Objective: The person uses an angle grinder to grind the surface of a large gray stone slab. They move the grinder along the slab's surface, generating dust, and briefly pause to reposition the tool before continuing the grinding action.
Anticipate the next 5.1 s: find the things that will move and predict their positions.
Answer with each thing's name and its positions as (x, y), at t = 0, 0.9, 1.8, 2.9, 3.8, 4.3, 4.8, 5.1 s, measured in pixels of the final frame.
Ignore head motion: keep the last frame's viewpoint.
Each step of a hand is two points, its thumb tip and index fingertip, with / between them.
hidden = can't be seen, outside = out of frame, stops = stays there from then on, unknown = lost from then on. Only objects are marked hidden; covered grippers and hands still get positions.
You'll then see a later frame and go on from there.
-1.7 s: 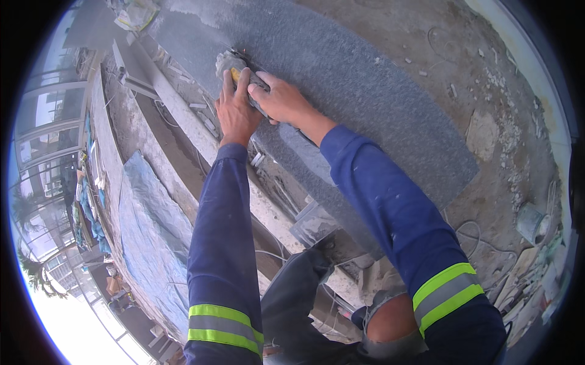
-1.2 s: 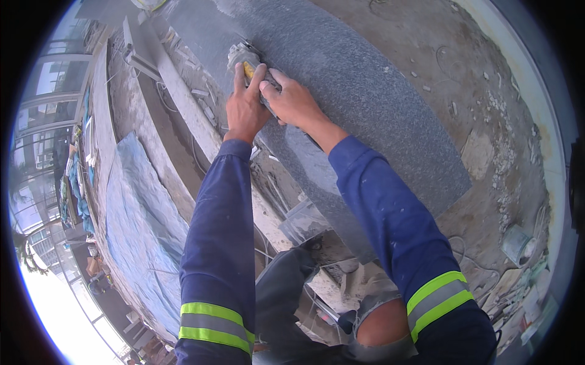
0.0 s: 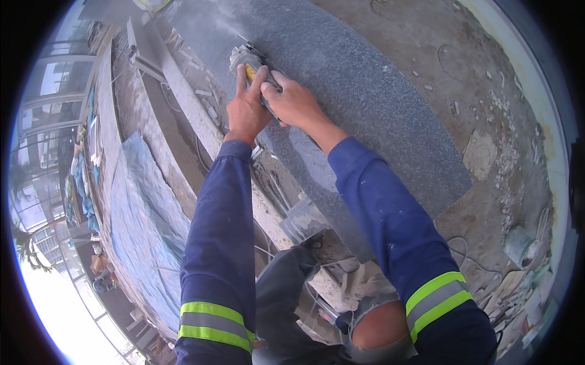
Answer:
gray and yellow angle grinder: (254, 72) (256, 74) (258, 76) (259, 77) (261, 80) (261, 77) (266, 84) (265, 82)
left hand: (271, 102)/(266, 67) (272, 106)/(268, 69) (272, 107)/(270, 71) (274, 108)/(273, 72) (274, 112)/(277, 76) (274, 107)/(277, 70) (275, 117)/(279, 79) (274, 114)/(278, 76)
right hand: (266, 86)/(277, 75) (268, 87)/(278, 77) (270, 88)/(282, 79) (272, 90)/(282, 80) (276, 97)/(286, 88) stops

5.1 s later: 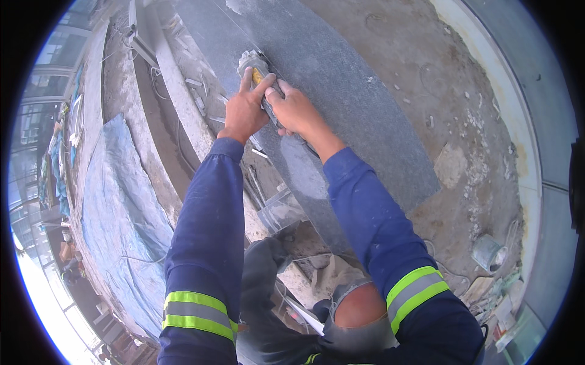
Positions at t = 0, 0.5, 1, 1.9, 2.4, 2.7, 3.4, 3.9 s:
gray and yellow angle grinder: (261, 78) (261, 79) (263, 79) (263, 83) (265, 84) (266, 84) (267, 85) (270, 94)
left hand: (263, 108)/(273, 74) (263, 110)/(273, 76) (266, 110)/(277, 77) (266, 114)/(277, 80) (267, 116)/(278, 82) (267, 115)/(279, 82) (269, 117)/(282, 83) (271, 121)/(283, 89)
right hand: (270, 90)/(278, 82) (271, 93)/(280, 84) (273, 93)/(282, 86) (274, 98)/(283, 89) (276, 99)/(284, 91) (277, 99)/(285, 92) (277, 100)/(287, 90) (281, 108)/(289, 99)

